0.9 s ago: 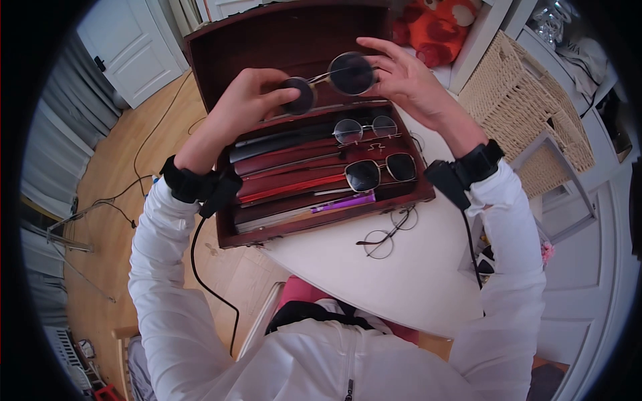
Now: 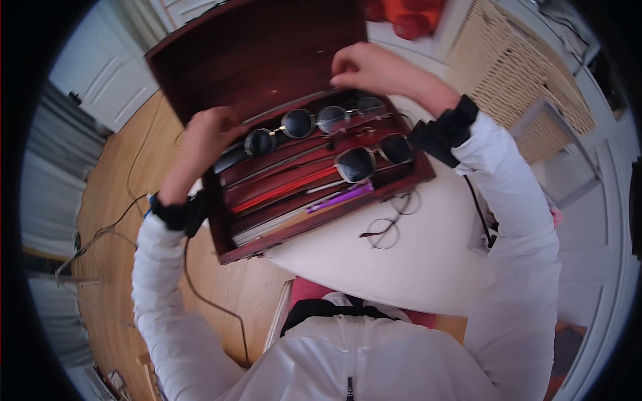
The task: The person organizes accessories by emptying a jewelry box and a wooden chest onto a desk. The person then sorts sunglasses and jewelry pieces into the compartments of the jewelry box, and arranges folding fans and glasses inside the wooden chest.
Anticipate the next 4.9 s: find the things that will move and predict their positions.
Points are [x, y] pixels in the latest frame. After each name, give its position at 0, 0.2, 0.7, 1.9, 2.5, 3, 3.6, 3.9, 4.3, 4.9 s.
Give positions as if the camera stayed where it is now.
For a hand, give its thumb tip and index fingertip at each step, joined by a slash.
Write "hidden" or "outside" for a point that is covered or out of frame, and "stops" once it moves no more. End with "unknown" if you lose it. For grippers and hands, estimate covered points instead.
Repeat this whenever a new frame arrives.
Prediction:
silver-framed clear eyeglasses: [407, 122] [407, 122] [454, 102] [287, 154] stops
dark-framed round eyeglasses: [393, 219] [393, 219] [393, 219] [393, 219] [393, 219] [409, 241] [222, 124] [260, 130] [289, 166] [266, 112]
left hand: [242, 131]/[234, 127] [242, 124]/[232, 122] [361, 114]/[353, 123] [267, 164]/[251, 160] [283, 158]/[270, 145] [387, 262]/[398, 231] [250, 146]/[258, 137] [209, 145]/[218, 133] [249, 175]/[250, 171] [253, 139]/[256, 120]
right hand: [343, 84]/[346, 76] [424, 105]/[419, 97] [454, 107]/[457, 111] [315, 142]/[314, 131] [427, 220]/[420, 212] [424, 244]/[426, 245] [267, 149]/[266, 121] [284, 128]/[280, 126] [315, 150]/[314, 147] [267, 77]/[252, 81]

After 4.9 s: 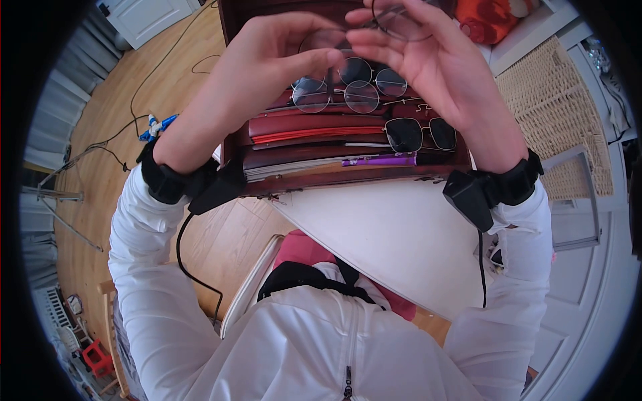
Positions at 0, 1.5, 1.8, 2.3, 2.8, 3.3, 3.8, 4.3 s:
round gold-framed sunglasses: [336, 74] [336, 74] [341, 66] [349, 70] [355, 67] [360, 74] [380, 90] [380, 90]
silver-framed clear eyeglasses: [336, 95] [336, 95] [341, 90] [345, 102] [352, 98] [356, 102] [371, 117] [371, 117]
dark-framed round eyeglasses: [363, 35] [342, 136] [336, 127] [334, 140] [338, 133] [341, 132] [326, 122] [326, 122]
red-brown wooden chest: [341, 90] [338, 86] [355, 66] [369, 53] [373, 57] [381, 66] [412, 97] [412, 97]
left hand: [341, 54]/[344, 40] [242, 83]/[229, 83] [245, 65]/[240, 62] [245, 58]/[243, 46] [255, 56]/[255, 40] [250, 93]/[255, 59] [177, 360]/[150, 321] [470, 292]/[466, 270]
right hand: outside [458, 173]/[468, 150] [435, 190]/[442, 182] [434, 209]/[434, 204] [431, 208]/[438, 200] [428, 210]/[438, 197] [575, 309]/[578, 301] [543, 289]/[539, 282]

